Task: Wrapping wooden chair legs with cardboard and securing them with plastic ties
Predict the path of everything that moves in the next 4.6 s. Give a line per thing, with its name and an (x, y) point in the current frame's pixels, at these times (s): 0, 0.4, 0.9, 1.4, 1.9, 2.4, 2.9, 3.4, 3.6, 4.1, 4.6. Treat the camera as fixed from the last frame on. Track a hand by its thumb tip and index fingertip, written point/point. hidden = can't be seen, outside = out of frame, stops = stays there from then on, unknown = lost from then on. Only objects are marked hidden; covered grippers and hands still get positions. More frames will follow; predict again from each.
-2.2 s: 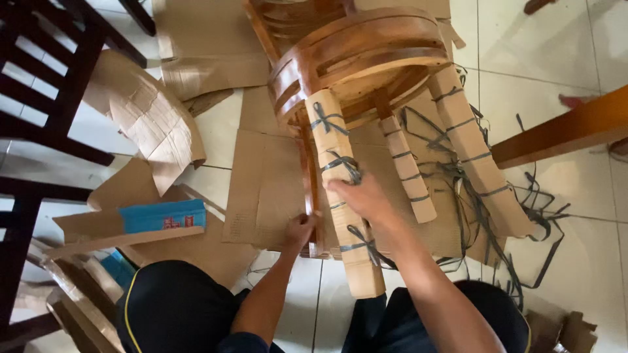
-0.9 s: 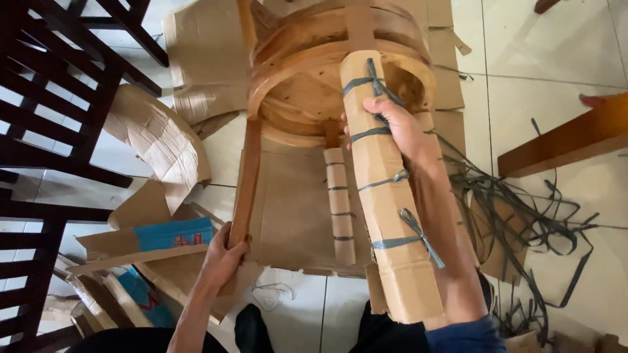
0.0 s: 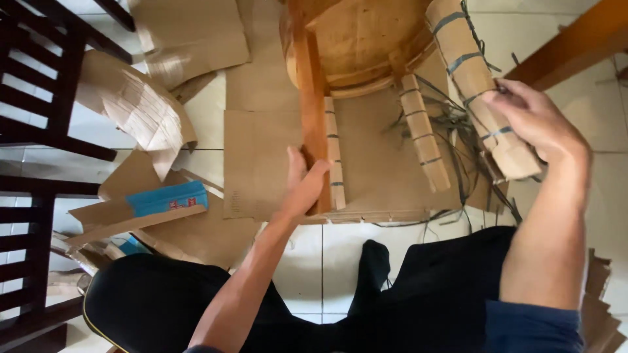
round light-brown wooden chair: (358, 44) (355, 65) (327, 47) (304, 26) (333, 82) (338, 75) stops
left hand: (324, 162)/(311, 146) (311, 172)/(303, 163) (318, 195)/(322, 198) (332, 198)/(335, 207) (326, 166)/(323, 173) (296, 274)/(295, 279) (256, 308)/(251, 308) (240, 289)/(236, 299) (213, 260)/(210, 264) (250, 252)/(248, 259) (169, 258)/(136, 271)
right hand: (486, 96)/(499, 83) (459, 117)/(515, 88) (340, 151)/(349, 135) (321, 157)/(323, 165) (320, 211)/(321, 192) (304, 283)/(300, 273) outside/(357, 342) outside (412, 305)/(411, 318) (299, 286)/(309, 285) (295, 267)/(300, 266)

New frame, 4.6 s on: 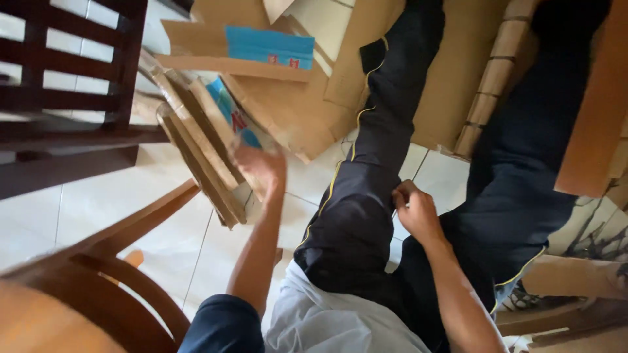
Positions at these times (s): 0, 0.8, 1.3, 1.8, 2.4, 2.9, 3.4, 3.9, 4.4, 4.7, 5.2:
long creased cardboard sleeve: (231, 123) (319, 175) (528, 118) (553, 53) (575, 56) (584, 51) (587, 49) (558, 55) (561, 52) (562, 48) (577, 41)
left hand: (271, 141)/(242, 141) (286, 162)/(282, 147) (413, 110)/(447, 96) (505, 61)/(497, 60) (592, 37)/(550, 28) (618, 19)/(597, 40) outside/(595, 32) outside outside outside outside/(588, 30)
right hand: (394, 195)/(398, 197) (390, 209)/(365, 189) outside/(614, 137) (611, 46)/(587, 65) (610, 56)/(590, 73) (595, 71)/(549, 96) (571, 83)/(525, 88) (544, 99)/(504, 101) (546, 97)/(504, 89) (549, 81)/(535, 77) (556, 75)/(546, 70)

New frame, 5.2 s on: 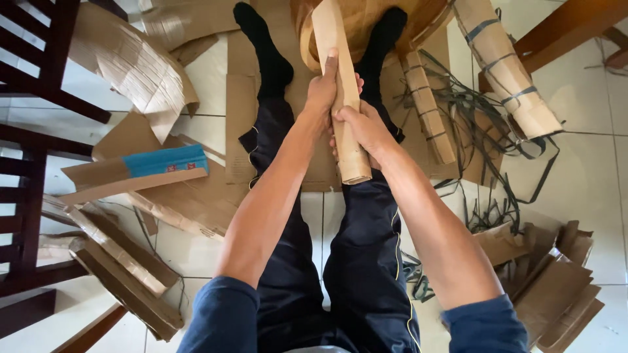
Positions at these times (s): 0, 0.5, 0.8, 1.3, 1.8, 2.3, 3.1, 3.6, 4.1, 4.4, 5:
long creased cardboard sleeve: (342, 90) (354, 97) (356, 105) (363, 112) (374, 115) (360, 109) (357, 92) (356, 95) (358, 97) (353, 98) (351, 99)
gray plastic tie strip: hidden hidden hidden hidden (447, 250) (548, 231) (328, 15) (325, 32) (323, 36) (326, 40) (331, 38)
left hand: (332, 51)/(352, 78) (347, 72)/(365, 94) (346, 71)/(353, 78) (354, 73)/(350, 70) (360, 66)/(360, 73) (347, 60)/(360, 74) (349, 76)/(354, 87) (343, 72)/(353, 89) (319, 34)/(324, 42) (315, 40)/(319, 45) (319, 46)/(326, 54)
right hand: (341, 115)/(338, 112) (347, 115)/(338, 107) (374, 176)/(358, 167) (422, 265)/(422, 260) (446, 252)/(441, 251) (532, 233)/(511, 223) (322, 29)/(351, 25) (330, 41)/(348, 19) (336, 28)/(349, 8) (339, 27)/(351, 15) (346, 36)/(346, 53)

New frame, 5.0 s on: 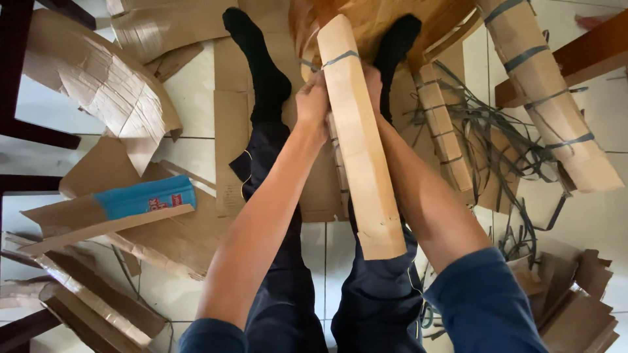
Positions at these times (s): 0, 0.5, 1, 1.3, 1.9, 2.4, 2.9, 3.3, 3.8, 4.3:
gray plastic tie strip: (339, 57) (345, 55) (326, 65) (303, 62) (303, 67) (322, 47) (302, 49) (342, 38) (340, 40) (336, 47)
left hand: (325, 67)/(332, 74) (326, 75)/(328, 70) (313, 74)/(313, 79) (313, 74)/(312, 81) (295, 55)/(292, 76) (329, 101)/(314, 98) (334, 100)/(352, 90) (331, 90)/(344, 91) (340, 85)/(326, 68) (317, 31)/(330, 68)
right hand: (356, 57)/(354, 74) (365, 76)/(365, 78) (334, 64)/(339, 57) (320, 65)/(319, 49) (319, 64)/(320, 52) (332, 47)/(328, 51) (318, 38)/(322, 52) (363, 15)/(352, 27) (355, 11)/(348, 24) (353, 29)/(352, 23)

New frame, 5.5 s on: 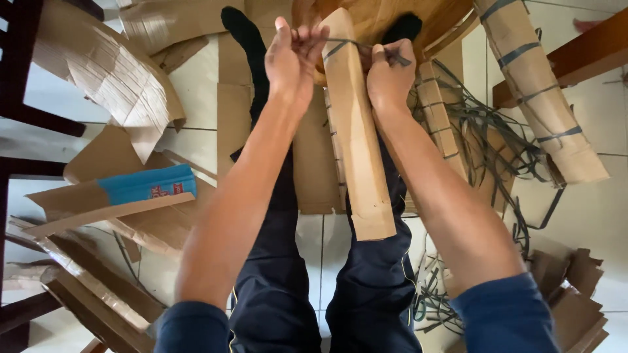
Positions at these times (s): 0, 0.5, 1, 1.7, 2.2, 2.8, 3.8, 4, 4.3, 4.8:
gray plastic tie strip: (345, 41) (343, 43) (347, 40) (337, 39) (332, 34) (339, 26) (340, 35) (340, 32) (348, 30) (357, 35)
left hand: (275, 21)/(293, 35) (316, 30)/(313, 18) (313, 22)/(313, 34) (292, 21)/(301, 34) (293, 18)/(297, 35) (332, 33)/(345, 8) (340, 29)/(340, 16) (339, 27)/(340, 21) (338, 27)/(336, 23) (305, 82)/(287, 82)
right hand: (379, 48)/(382, 54) (383, 56)/(377, 66) (365, 49)/(360, 46) (360, 24)/(355, 29) (342, 23)/(343, 23) (341, 33)/(339, 30) (348, 26)/(351, 22) (345, 23)/(352, 17) (351, 25)/(349, 24) (379, 126)/(380, 106)

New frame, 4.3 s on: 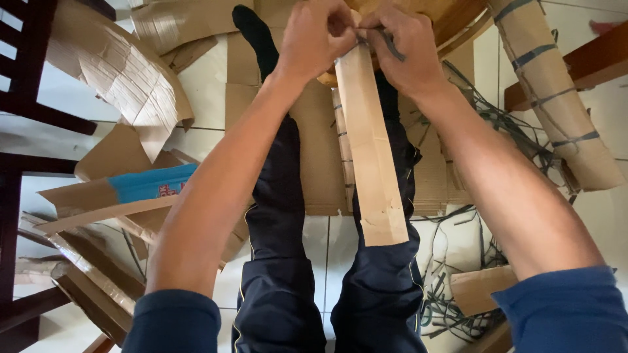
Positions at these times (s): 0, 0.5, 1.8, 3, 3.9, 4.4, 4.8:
left hand: (351, 31)/(349, 27) (316, 87)/(298, 86) (352, 121)/(382, 138) (350, 119)/(379, 136) stops
right hand: (364, 30)/(362, 30) (390, 132)/(392, 112) (315, 238)/(314, 233) (313, 238)/(310, 234) stops

